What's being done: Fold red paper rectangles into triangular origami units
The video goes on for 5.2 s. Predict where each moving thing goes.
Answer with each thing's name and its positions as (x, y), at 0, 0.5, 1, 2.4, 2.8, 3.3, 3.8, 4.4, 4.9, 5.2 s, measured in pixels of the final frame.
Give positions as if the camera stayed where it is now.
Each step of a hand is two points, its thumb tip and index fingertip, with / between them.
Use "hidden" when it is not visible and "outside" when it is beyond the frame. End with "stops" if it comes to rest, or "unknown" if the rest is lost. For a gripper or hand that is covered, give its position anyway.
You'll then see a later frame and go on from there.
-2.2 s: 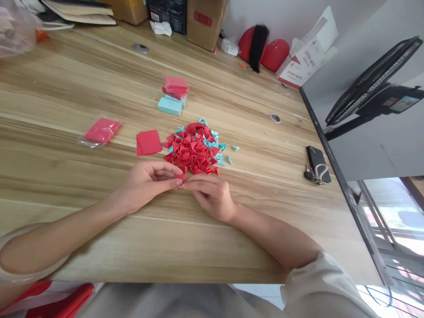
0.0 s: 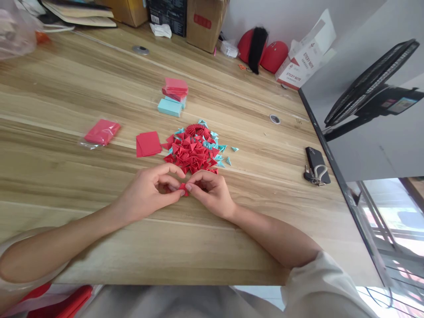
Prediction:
small folded red origami unit: (184, 188) (187, 187) (185, 185) (185, 184) (186, 188) (186, 189) (182, 179) (184, 182) (185, 185) (187, 185)
left hand: (186, 192)/(183, 182) (186, 190)/(188, 190) (181, 186)/(184, 188) (182, 184)/(187, 184) (183, 187)/(190, 189) (187, 190)/(189, 190) (185, 181)/(182, 178) (185, 184)/(187, 181) (184, 188)/(186, 188) (187, 188)/(188, 189)

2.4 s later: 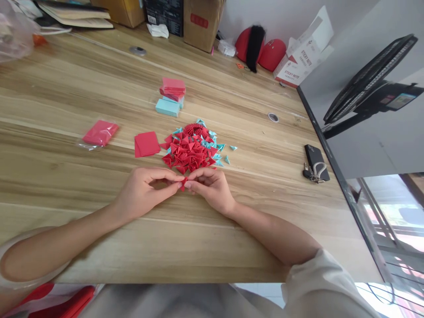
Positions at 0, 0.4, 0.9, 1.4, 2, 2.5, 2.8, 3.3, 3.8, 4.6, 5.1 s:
left hand: (180, 183)/(186, 183) (181, 187)/(188, 188) (186, 189)/(187, 189) (183, 180)/(181, 177) (183, 183)/(185, 180) (183, 188)/(184, 187) (185, 187)/(186, 188) (182, 187)/(179, 188) (181, 184)/(177, 183) (180, 181)/(177, 183) (181, 185)/(180, 186)

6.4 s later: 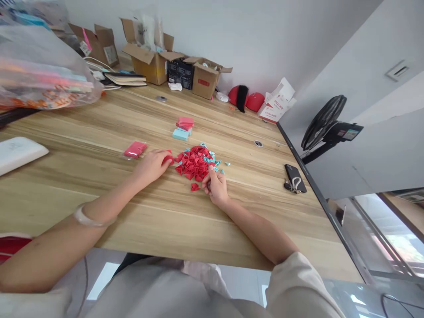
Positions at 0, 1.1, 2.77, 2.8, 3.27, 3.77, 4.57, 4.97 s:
red paper rectangle: (168, 159) hidden (191, 178) (191, 180) (197, 173) (201, 169) (205, 178) (201, 175)
red paper rectangle: hidden hidden hidden hidden (184, 184) (175, 178) stops
right hand: (209, 164)/(204, 184) (195, 186)/(190, 186) (189, 190)/(194, 191) (189, 190)/(194, 194) (196, 178)/(201, 193) (200, 174)/(197, 188) (202, 175)/(199, 182) (201, 173)/(198, 182)

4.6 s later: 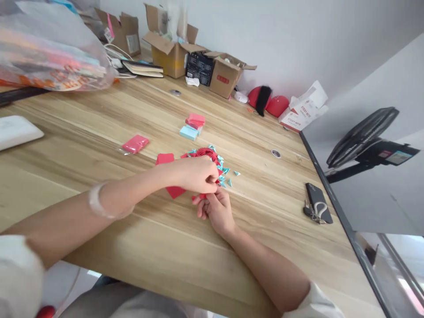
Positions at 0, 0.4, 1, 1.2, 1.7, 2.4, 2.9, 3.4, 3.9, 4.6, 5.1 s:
red paper rectangle: (206, 193) (201, 187) (185, 197) (185, 191) (188, 193) (191, 198) stops
left hand: (210, 187)/(200, 188) (198, 183)/(188, 184) (187, 190)/(172, 198) (186, 185)/(173, 195) (186, 190)/(171, 200) (189, 204)/(186, 205) (188, 201)/(190, 197) (190, 196)/(191, 195) (191, 196)/(191, 199) stops
right hand: (205, 187)/(200, 194) (203, 184)/(199, 194) (202, 186)/(193, 201) (200, 189)/(186, 198) (193, 192)/(193, 194) (189, 196)/(195, 196) (193, 191)/(194, 198) (193, 190)/(195, 199) (191, 192)/(195, 199) stops

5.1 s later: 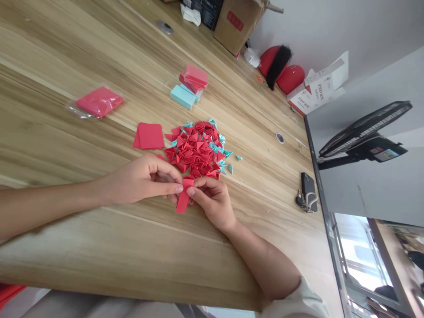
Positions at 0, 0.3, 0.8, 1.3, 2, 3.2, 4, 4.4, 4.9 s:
red paper rectangle: (185, 195) (182, 198) (179, 200) (182, 195) (187, 191) (184, 191) (184, 183) stops
left hand: (184, 191)/(184, 194) (185, 193)/(181, 197) (184, 194)/(177, 199) (184, 190)/(178, 195) (186, 190)/(185, 192) (183, 190)/(178, 195) (182, 183)/(177, 187) stops
right hand: (185, 189)/(190, 194) (185, 189)/(188, 197) (186, 190)/(185, 202) (184, 190)/(184, 204) (187, 189)/(188, 206) (181, 196)/(181, 206) (181, 197)/(182, 204) stops

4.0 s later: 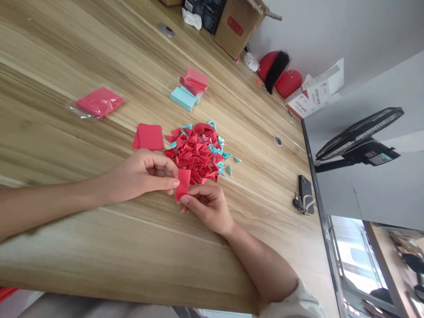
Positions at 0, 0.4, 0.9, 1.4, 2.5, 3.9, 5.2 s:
red paper rectangle: (183, 185) (183, 184) (183, 184) (182, 180) (182, 179) (182, 186) (178, 197)
left hand: (181, 185)/(176, 188) (181, 184)/(175, 186) (181, 183)/(174, 186) (180, 180)/(174, 183) (181, 179)/(173, 183) (182, 182)/(175, 185) (176, 192)/(178, 198)
right hand: (180, 198)/(180, 206) (180, 197)/(181, 205) (181, 196)/(182, 205) (181, 196)/(181, 204) (181, 197)/(182, 203) (192, 187)/(190, 198) (181, 201)/(183, 197)

